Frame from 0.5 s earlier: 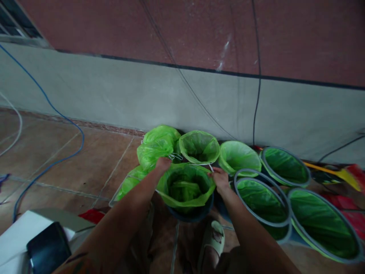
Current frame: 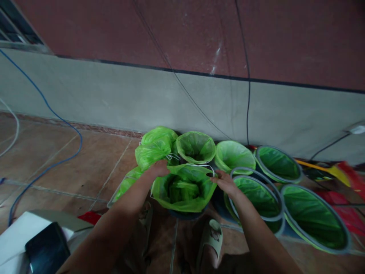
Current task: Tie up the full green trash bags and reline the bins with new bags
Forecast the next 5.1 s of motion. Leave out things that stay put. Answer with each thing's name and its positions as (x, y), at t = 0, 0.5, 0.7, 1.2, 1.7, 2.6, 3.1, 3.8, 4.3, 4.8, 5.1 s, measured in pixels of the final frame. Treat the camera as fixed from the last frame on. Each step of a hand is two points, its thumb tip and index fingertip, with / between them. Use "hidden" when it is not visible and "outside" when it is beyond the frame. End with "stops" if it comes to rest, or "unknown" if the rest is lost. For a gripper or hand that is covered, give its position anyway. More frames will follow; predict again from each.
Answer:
filled green drawstring trash bag: (184, 188) (186, 186) (185, 185) (186, 186) (186, 187) (184, 184) (185, 186) (188, 184) (186, 196) (184, 196) (186, 192)
left hand: (167, 171)/(168, 167) (163, 160)/(165, 159) (164, 164)/(165, 158) (180, 169)/(181, 160) (177, 167)/(177, 159) (167, 167)/(166, 164) (162, 193)/(161, 192) (166, 168)/(170, 165) (194, 174)/(195, 182) (189, 179)/(187, 181) (187, 174)/(186, 178)
right hand: (211, 179)/(212, 173) (222, 181)/(216, 180) (218, 185)/(212, 182) (209, 184)/(208, 177) (214, 175)/(210, 174) (214, 170)/(210, 169) (212, 168)/(209, 166) (213, 167)/(211, 166) (192, 176)/(192, 172) (187, 179)/(189, 174) (203, 164)/(205, 160)

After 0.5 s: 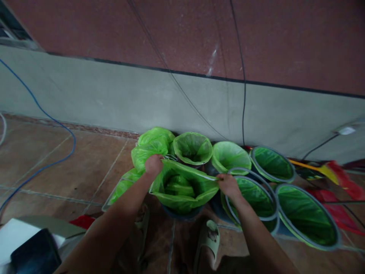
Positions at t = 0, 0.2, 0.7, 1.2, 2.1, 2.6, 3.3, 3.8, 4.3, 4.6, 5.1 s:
filled green drawstring trash bag: (182, 187) (182, 186) (183, 188) (183, 189) (181, 186) (182, 188) (185, 186) (182, 198) (181, 198) (183, 194) (180, 189)
left hand: (159, 161)/(162, 160) (160, 165)/(162, 159) (177, 170)/(178, 162) (174, 168)/(174, 160) (164, 169)/(162, 165) (158, 195)/(157, 195) (162, 169)/(167, 167) (191, 176)/(192, 184) (186, 180)/(184, 183) (184, 175)/(183, 180) (182, 158)/(184, 159)
right hand: (219, 182)/(213, 181) (214, 186)/(209, 183) (206, 185)/(205, 178) (211, 176)/(207, 175) (211, 171)/(207, 170) (209, 169)/(206, 167) (210, 168)/(208, 167) (188, 177)/(189, 173) (184, 180)/(186, 176) (200, 166)/(202, 161) (209, 160)/(208, 154)

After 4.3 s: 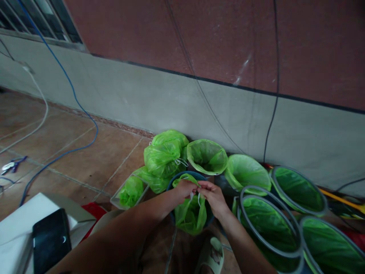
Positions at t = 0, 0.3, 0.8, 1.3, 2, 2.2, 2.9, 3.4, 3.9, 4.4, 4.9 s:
filled green drawstring trash bag: (190, 207) (193, 203) (194, 198) (190, 199) (195, 207) (193, 208) (191, 202) (194, 203) (194, 199) (195, 198) (191, 202)
left hand: (198, 189)/(195, 191) (197, 183)/(195, 188) (200, 166)/(201, 166) (194, 164)/(199, 160) unknown
right hand: (197, 189)/(198, 184) (217, 177)/(219, 172) (229, 172)/(228, 166) (199, 174)/(197, 181) (221, 163)/(217, 161) (228, 160)/(223, 158) (205, 189)/(206, 195) (204, 186)/(204, 182) (216, 181)/(212, 183) (215, 177)/(213, 180) (205, 183)/(204, 184)

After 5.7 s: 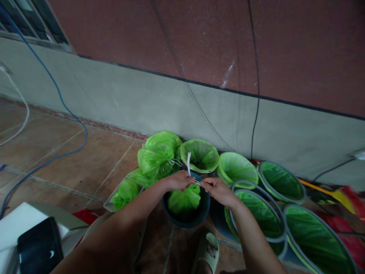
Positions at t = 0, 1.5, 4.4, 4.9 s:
left hand: (197, 180)/(193, 189) (198, 177)/(198, 179) (196, 179)/(195, 166) (193, 176)/(193, 184)
right hand: (199, 184)/(202, 191) (198, 181)/(198, 182) (199, 182)/(194, 181) (196, 181)/(200, 167)

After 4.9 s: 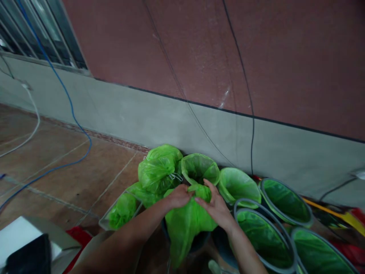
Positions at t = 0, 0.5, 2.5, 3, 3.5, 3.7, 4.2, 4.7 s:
filled green drawstring trash bag: (187, 221) (185, 221) (129, 156) stops
empty green trash bag: (123, 211) (123, 211) (123, 211) (123, 211) (124, 208) (125, 202) (163, 257) outside
left hand: (194, 193)/(194, 201) (191, 180)/(189, 182) (172, 171)/(173, 167) (131, 168)/(132, 169) (130, 204)/(126, 206) (126, 194)/(125, 198) outside (188, 245)/(191, 219)
right hand: (197, 199)/(201, 183) (194, 195)/(191, 184) unknown

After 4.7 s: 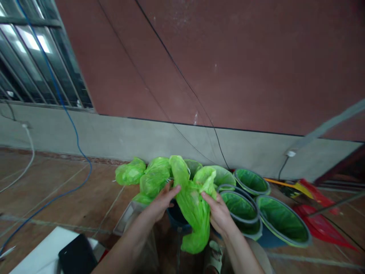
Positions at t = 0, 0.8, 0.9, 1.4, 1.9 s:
empty green trash bag: (194, 204) (181, 221) (182, 224) (213, 206) (185, 222)
left hand: (182, 185)/(184, 182) (193, 190)/(190, 187) (195, 190)/(194, 187) (158, 187)/(160, 184) (171, 177)/(172, 179)
right hand: (202, 192)/(198, 185) (191, 189)/(196, 163) (196, 175)/(194, 172) (282, 175)/(277, 176) (219, 199)/(220, 186)

